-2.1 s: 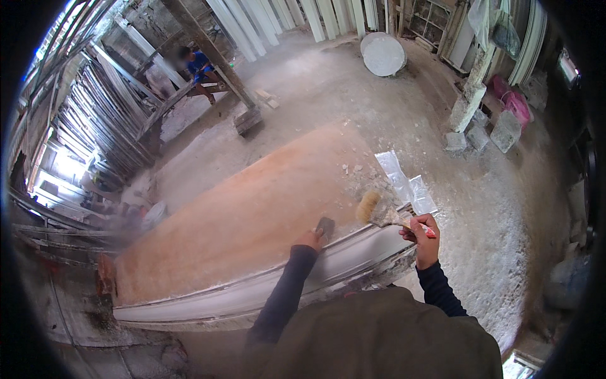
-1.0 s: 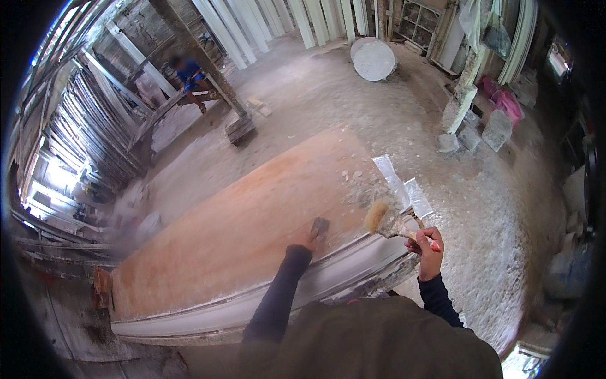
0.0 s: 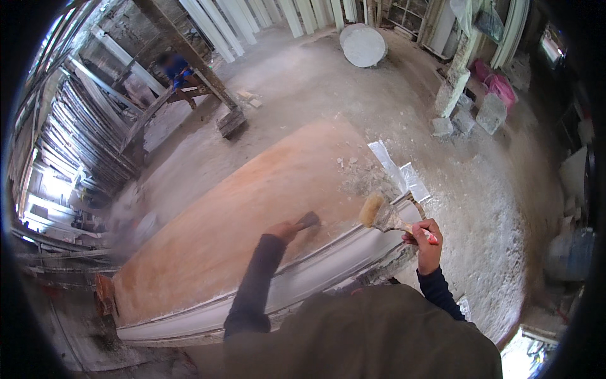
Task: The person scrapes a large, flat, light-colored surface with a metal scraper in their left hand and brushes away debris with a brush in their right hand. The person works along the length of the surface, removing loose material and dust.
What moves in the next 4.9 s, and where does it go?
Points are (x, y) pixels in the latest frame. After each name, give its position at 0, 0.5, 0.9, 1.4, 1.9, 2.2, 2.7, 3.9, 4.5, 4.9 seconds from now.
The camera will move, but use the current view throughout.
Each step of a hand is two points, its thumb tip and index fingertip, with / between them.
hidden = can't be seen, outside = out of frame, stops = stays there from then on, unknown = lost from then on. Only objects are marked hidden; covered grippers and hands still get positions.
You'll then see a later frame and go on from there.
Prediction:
metal scraper: (307, 222) (305, 225) (313, 222) (310, 225) (329, 212) (302, 230) (296, 230) (299, 233) (299, 232) (305, 231)
paintbrush with red-tipped handle: (391, 219) (393, 222) (389, 224) (385, 224) (379, 213) (335, 206) (369, 185) (387, 160) (375, 156) (302, 184)
left hand: (294, 230)/(302, 225) (298, 232)/(299, 229) (302, 228)/(300, 230) (304, 229)/(304, 228) (317, 223)/(322, 216) (293, 240)/(297, 232) (291, 245)/(287, 231) (292, 248)/(290, 237) (294, 247)/(292, 236) (298, 246)/(295, 236)
right hand: (418, 226)/(418, 229) (416, 230)/(417, 233) (412, 230)/(412, 232) (407, 230)/(407, 233) (394, 217)/(394, 218) (344, 201)/(347, 198) (372, 185)/(375, 183) (388, 160)/(390, 160) (383, 153)/(384, 153) (313, 179)/(314, 176)

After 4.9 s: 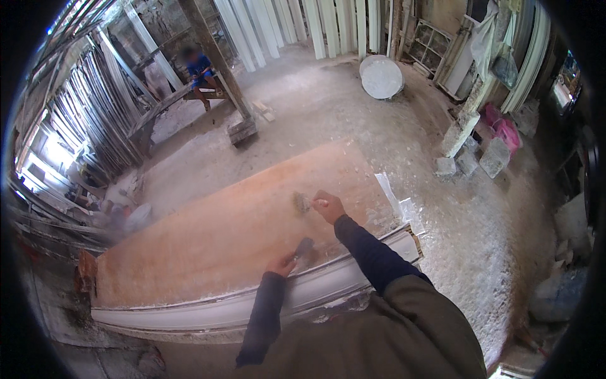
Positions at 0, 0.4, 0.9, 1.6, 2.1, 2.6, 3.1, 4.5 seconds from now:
metal scraper: (303, 248) (304, 248) (305, 252) (303, 245) (302, 245) (301, 243) (324, 239) (373, 229)
paintbrush with red-tipped handle: (308, 203) (383, 173) (284, 193) (300, 173) (361, 151) (359, 206) (367, 226) (438, 228)
left hand: (294, 262)/(293, 252) (297, 263)/(295, 255) (296, 266)/(294, 257) (296, 259)/(294, 251) (296, 260)/(293, 251) (296, 260)/(294, 251) (314, 253)/(312, 243) (364, 232)/(366, 232)
right hand: (318, 200)/(320, 197) (386, 169)/(387, 169) (291, 185)/(292, 186) (313, 170)/(314, 168) (373, 151)/(374, 151) (377, 201)/(378, 201) (377, 223)/(381, 221) (446, 239)/(447, 240)

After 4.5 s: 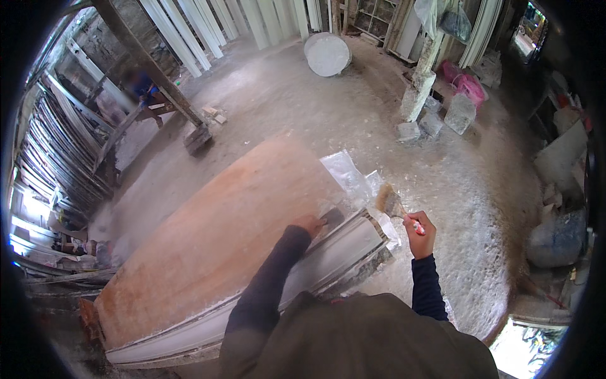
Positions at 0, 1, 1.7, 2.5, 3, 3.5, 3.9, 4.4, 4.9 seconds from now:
metal scraper: (330, 218) (332, 221) (347, 208) (314, 223) (315, 214) (321, 202) (330, 198) (332, 208) (336, 214)
paintbrush with red-tipped handle: (397, 208) (397, 214) (398, 212) (388, 214) (385, 215) (373, 214) (376, 208) (382, 215) (381, 215)
left hand: (321, 224)/(324, 223) (325, 229)/(327, 229) (340, 216)/(343, 216) (308, 236)/(309, 232) (312, 228)/(311, 221) (321, 212)/(320, 208) (332, 207)/(328, 208) (329, 214)/(327, 214) (333, 223)/(331, 217)
right hand: (409, 219)/(410, 220) (405, 226)/(408, 224) (406, 225)/(409, 224) (400, 224)/(402, 224) (396, 227)/(399, 225) (386, 226)/(388, 224) (391, 222)/(392, 221) (393, 229)/(396, 227) (394, 229)/(396, 227)

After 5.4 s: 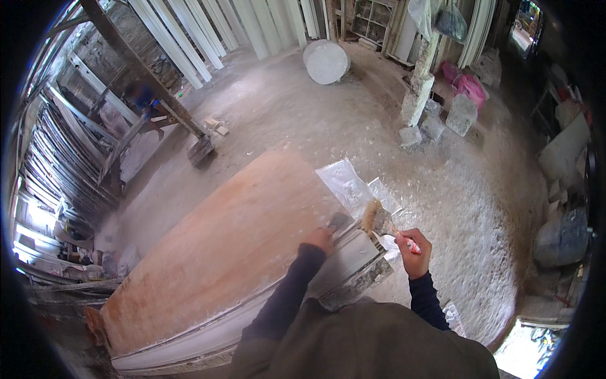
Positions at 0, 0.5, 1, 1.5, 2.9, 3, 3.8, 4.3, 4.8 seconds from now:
metal scraper: (337, 222) (271, 262) (277, 259) (300, 240) (299, 250) (304, 247) (313, 224) (319, 212) (320, 221)
paintbrush with red-tipped handle: (386, 225) (330, 213) (289, 226) (377, 197) (336, 209) (338, 211) (365, 222) (361, 221) (373, 217)
left hand: (331, 237)/(334, 231) (268, 276)/(271, 268) (273, 275)/(274, 267) (297, 253)/(300, 245) (293, 263)/(296, 257) (299, 260)/(302, 254) (310, 235)/(311, 231) (317, 217)/(318, 217) (315, 231)/(318, 226)
right hand: (399, 238)/(400, 237) (337, 209)/(342, 208) (300, 220)/(300, 219) (391, 199)/(392, 201) (348, 208)/(351, 210) (351, 213)/(355, 214) (380, 228)/(381, 229) (374, 229)/(376, 228) (388, 225)/(389, 226)

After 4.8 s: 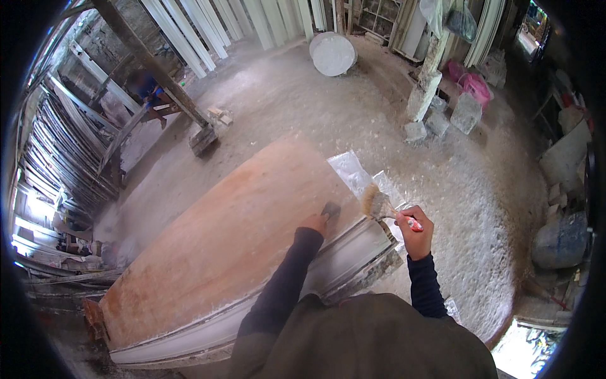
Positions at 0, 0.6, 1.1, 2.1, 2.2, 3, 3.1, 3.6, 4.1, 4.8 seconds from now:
metal scraper: (329, 212) (322, 227) (288, 250) (309, 216) (312, 221) (317, 194) (319, 196) (278, 243) (275, 269) (318, 233)
paintbrush with red-tipped handle: (386, 208) (342, 203) (364, 182) (348, 213) (350, 212) (362, 225) (363, 226) (290, 209) (328, 211) (396, 193)
left hand: (325, 222)/(327, 217) (314, 238)/(320, 232) (282, 261)/(286, 254) (312, 227)/(308, 223) (314, 228)/(310, 224) (320, 203)/(319, 197) (323, 206)/(324, 200) (275, 255)/(276, 249) (272, 286)/(266, 275) (308, 244)/(308, 236)
right hand: (401, 216)/(403, 217) (354, 207)/(355, 206) (371, 180)/(375, 179) (362, 215)/(364, 217) (365, 216)/(368, 217) (377, 233)/(379, 234) (379, 233)/(381, 235) (302, 202)/(305, 200) (337, 208)/(338, 204) (402, 198)/(405, 197)

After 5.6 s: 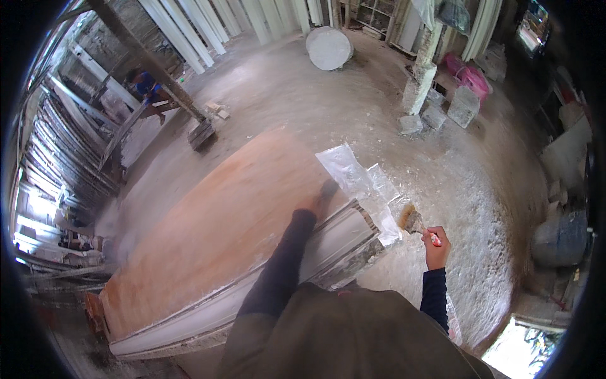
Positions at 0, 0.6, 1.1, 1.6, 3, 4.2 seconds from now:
metal scraper: (328, 189) (256, 250) (250, 255) (255, 253) (242, 255) (249, 265)
paintbrush with red-tipped handle: (418, 225) (299, 203) (323, 178) (343, 172) (323, 206) (292, 223)
left hand: (326, 199)/(319, 198) (254, 268)/(250, 260) (249, 272)/(245, 262) (248, 267)/(249, 258) (236, 269)/(235, 259) (233, 273)/(238, 265)
right hand: (427, 231)/(428, 232) (310, 199)/(313, 198) (330, 175)/(331, 174) (339, 175)/(343, 172) (330, 201)/(334, 198) (303, 226)/(306, 225)

